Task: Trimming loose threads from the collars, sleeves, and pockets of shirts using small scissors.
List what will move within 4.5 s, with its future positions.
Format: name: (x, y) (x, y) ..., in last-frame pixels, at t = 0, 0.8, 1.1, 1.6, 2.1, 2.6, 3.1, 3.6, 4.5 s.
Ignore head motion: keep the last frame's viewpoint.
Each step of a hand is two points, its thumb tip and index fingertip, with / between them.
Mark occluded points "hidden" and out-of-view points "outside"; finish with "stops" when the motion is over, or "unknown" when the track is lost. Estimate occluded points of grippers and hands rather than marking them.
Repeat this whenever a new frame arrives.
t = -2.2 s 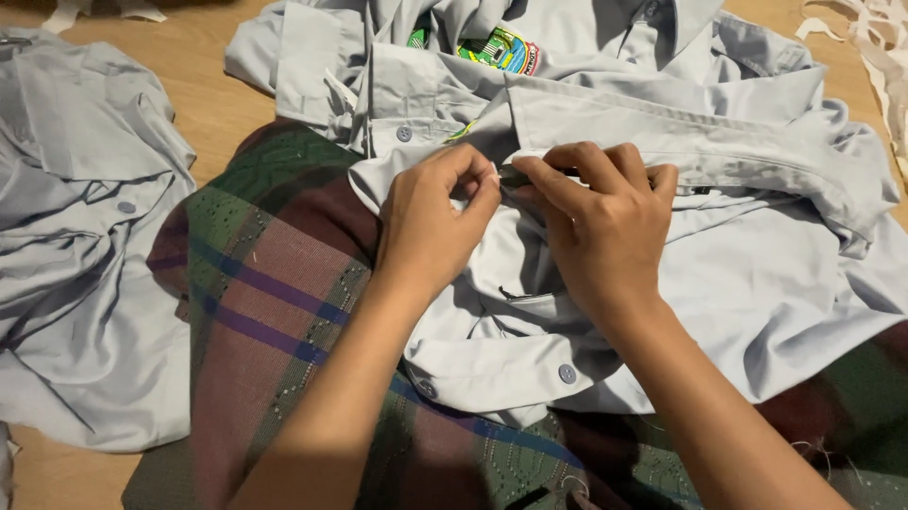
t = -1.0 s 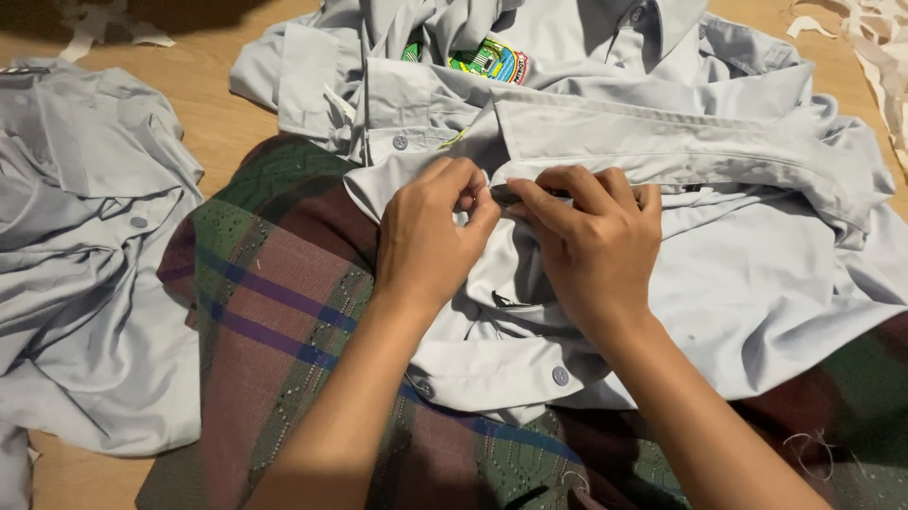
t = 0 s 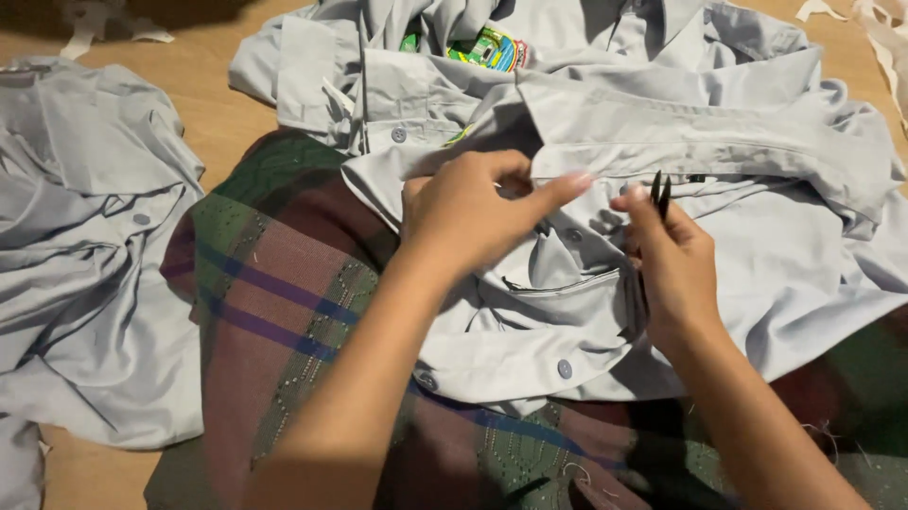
light blue uniform shirt: (617, 248) (607, 234) (613, 237) (606, 233) (622, 249) (613, 246) stops
black thread snips: (660, 205) (653, 179) (650, 192) (664, 181) (694, 174) (618, 194) (613, 193) (641, 199) (648, 195)
left hand: (581, 186)/(542, 199) (506, 128)/(509, 162) (498, 136)/(501, 173) (491, 136)/(484, 177) (592, 198)/(574, 189) (573, 171)/(558, 190) (561, 141)/(562, 154) (563, 179)/(558, 181) (538, 136)/(533, 173)
right hand: (635, 189)/(618, 204) (626, 148)/(623, 152) (596, 172)/(616, 159) (634, 156)/(638, 159) (651, 172)/(672, 170) (607, 212)/(612, 177) (600, 213)/(608, 176) (615, 206)/(631, 175) (639, 188)/(642, 170)

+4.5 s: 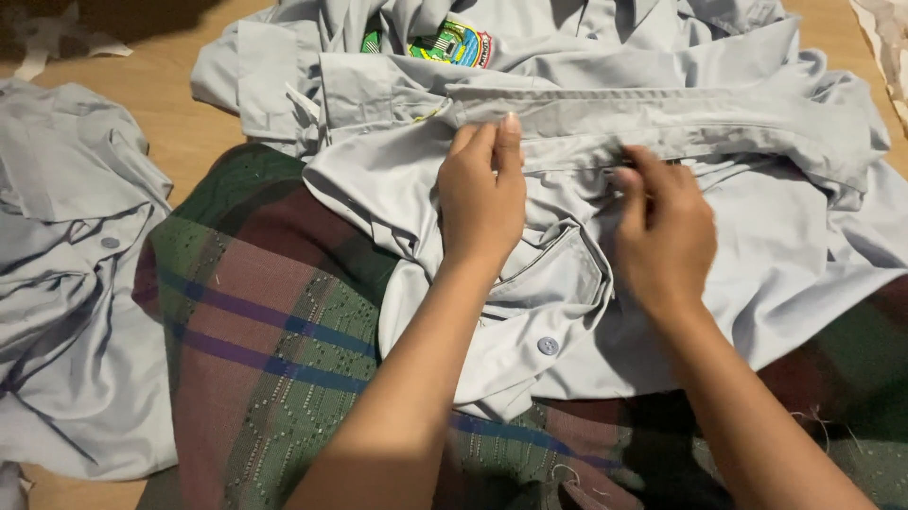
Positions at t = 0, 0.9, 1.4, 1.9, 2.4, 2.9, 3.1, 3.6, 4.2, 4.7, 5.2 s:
light blue uniform shirt: (596, 241) (602, 240) (601, 240) (603, 237) (598, 220) (621, 209) (615, 214) (603, 205) (607, 202) (646, 203) (650, 224)
black thread snips: (634, 181) (767, 209) (782, 204) (838, 148) (877, 173) (859, 93) (837, 98) (782, 109) (760, 119) (875, 196) (644, 271)
left hand: (514, 126)/(512, 165) (542, 203)/(549, 185) (541, 200)/(546, 184) (542, 208)/(546, 190) (811, 131)/(770, 171) (771, 95)/(754, 103) (744, 106)/(738, 109) (742, 93)/(732, 110) (749, 98)/(742, 100) (837, 410)/(767, 417) (569, 326)/(587, 292)
right hand: (624, 174)/(627, 155) (732, 199)/(748, 199) (748, 184)/(723, 202) (777, 131)/(777, 147) (804, 162)/(805, 185) (824, 86)/(803, 95) (830, 55)/(797, 111) (765, 119)/(788, 93) (742, 126)/(763, 106) (843, 174)/(810, 194) (605, 293)/(612, 251)

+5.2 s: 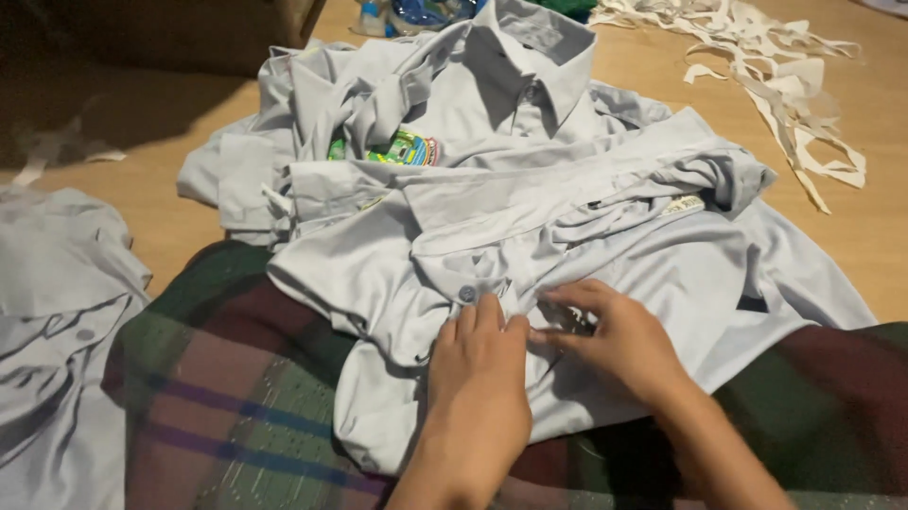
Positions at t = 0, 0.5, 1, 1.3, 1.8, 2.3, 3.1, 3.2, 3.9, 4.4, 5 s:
light blue uniform shirt: (560, 276) (528, 284) (538, 290) (519, 289) (498, 298) (497, 299) (511, 296) (513, 289) (523, 286) (524, 279) (515, 279)
black thread snips: (570, 317) (617, 295) (598, 266) (620, 263) (605, 234) (592, 223) (542, 221) (524, 232) (574, 244) (525, 281) (559, 307)
left hand: (505, 374)/(519, 341) (484, 364)/(466, 336) (485, 353)/(480, 328) (463, 324)/(464, 306) (439, 267)/(439, 267) (563, 293)/(491, 259) (432, 291)/(455, 289) (436, 297)/(451, 266) (475, 284)/(488, 260) (460, 277)/(480, 258) (461, 277)/(476, 254)
right hand: (537, 340)/(544, 301) (585, 286)/(598, 233) (561, 275)/(562, 296) (593, 235)/(578, 261) (571, 213)/(545, 242) (530, 224)/(537, 266) (479, 250)/(488, 241) (470, 258)/(479, 260) (536, 256)/(531, 249) (506, 298)/(497, 278) (550, 244)/(522, 263)

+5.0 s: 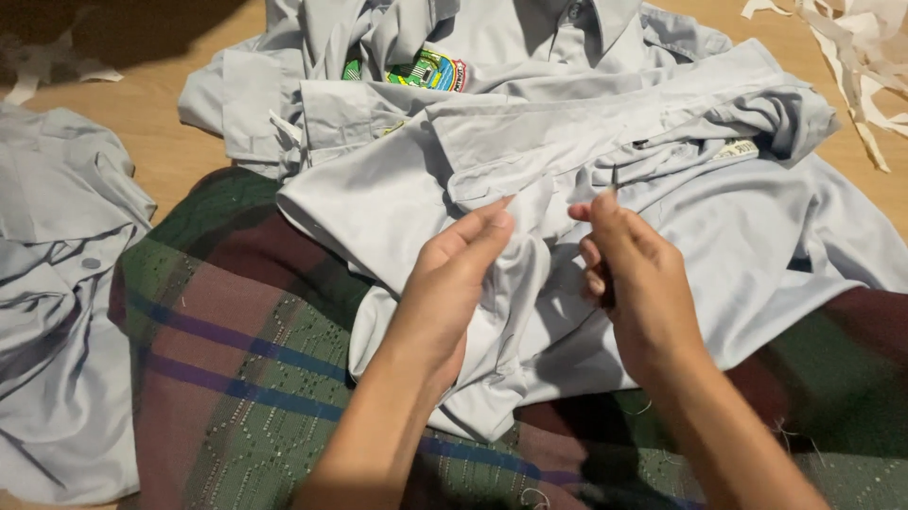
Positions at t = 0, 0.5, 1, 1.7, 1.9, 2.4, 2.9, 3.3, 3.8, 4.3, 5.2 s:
light blue uniform shirt: (567, 234) (574, 231) (559, 238) (552, 240) (543, 238) (546, 237) (545, 238) (539, 236) (560, 236) (593, 242) (589, 246)
black thread snips: (607, 269) (661, 151) (661, 156) (527, 231) (623, 205) (590, 233) (575, 217) (527, 258) (718, 185) (778, 240) (662, 284)
left hand: (505, 227)/(519, 205) (504, 233)/(488, 223) (432, 211)/(421, 241) (302, 208)/(356, 188) (281, 211)/(347, 188) (276, 213)/(347, 193) (262, 211)/(336, 188) (267, 216)/(341, 189) (593, 340)/(613, 313) (609, 264)/(593, 266) (595, 297)/(583, 279)
right hand: (608, 197)/(568, 219) (655, 99)/(639, 122) (623, 138)/(646, 202) (477, 256)/(488, 247) (581, 204)/(575, 236) (548, 250)/(538, 244) (499, 232)/(513, 179) (516, 265)/(500, 244) (654, 211)/(650, 201) (719, 258)/(719, 267) (626, 324)/(620, 268)

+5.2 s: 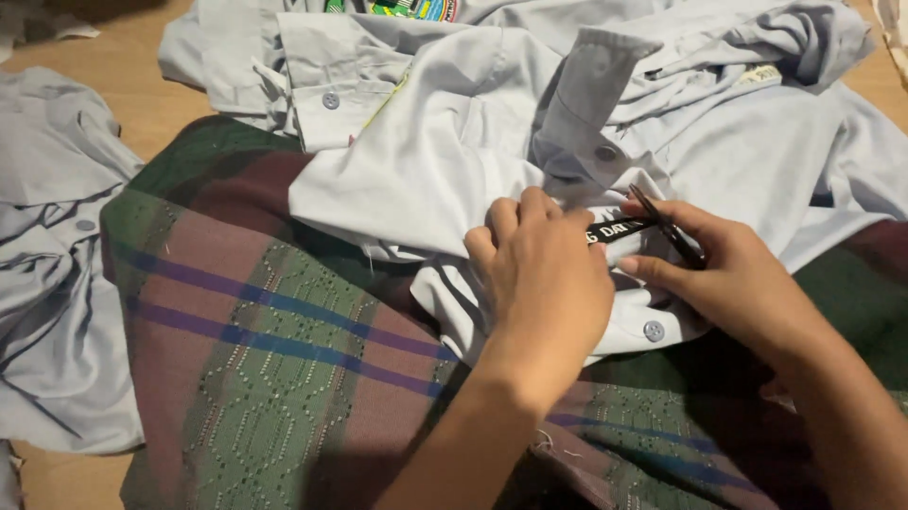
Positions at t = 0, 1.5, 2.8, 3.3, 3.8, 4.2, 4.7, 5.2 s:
black thread snips: (670, 229) (661, 224) (734, 159) (737, 162) (719, 159) (732, 175) (728, 194) (673, 206)
left hand: (595, 246)/(584, 229) (595, 213)/(607, 210) (610, 190)/(581, 212) (626, 163)/(612, 169) (574, 145)/(573, 172) (599, 175)/(573, 181) (607, 174)/(586, 198) (596, 170)/(589, 159)
right hand: (630, 274)/(625, 215) (640, 241)/(655, 196) (699, 171)/(682, 176) (701, 172)/(676, 196) (685, 172)/(659, 182) (703, 184)/(677, 207) (695, 200)/(697, 162) (657, 225)/(658, 190)

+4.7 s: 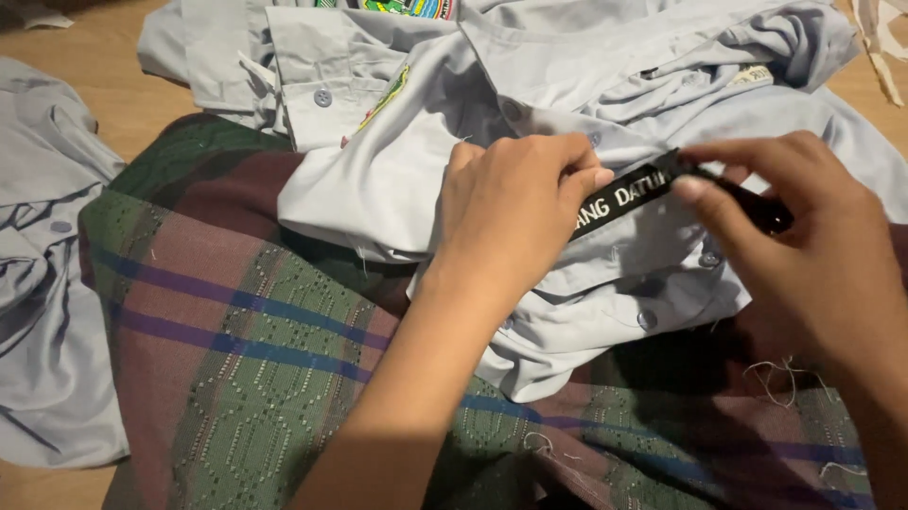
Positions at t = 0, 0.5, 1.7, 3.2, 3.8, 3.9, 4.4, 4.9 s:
black thread snips: (724, 188) (667, 200) (667, 210) (727, 154) (645, 191) (632, 198) (702, 183) (540, 92)
left hand: (604, 167)/(581, 192) (592, 163)/(585, 152) (592, 183)/(579, 178) (540, 158)/(538, 171) (533, 169)/(549, 175) (526, 164)/(543, 168) (535, 214)/(542, 216) (479, 117)/(513, 134)
right hand: (691, 194)/(692, 155) (652, 220)/(652, 184) (659, 233)/(659, 197) (677, 139)/(675, 137) (613, 207)/(601, 152) (623, 223)/(586, 154) (663, 142)/(658, 178) (514, 123)/(517, 97)

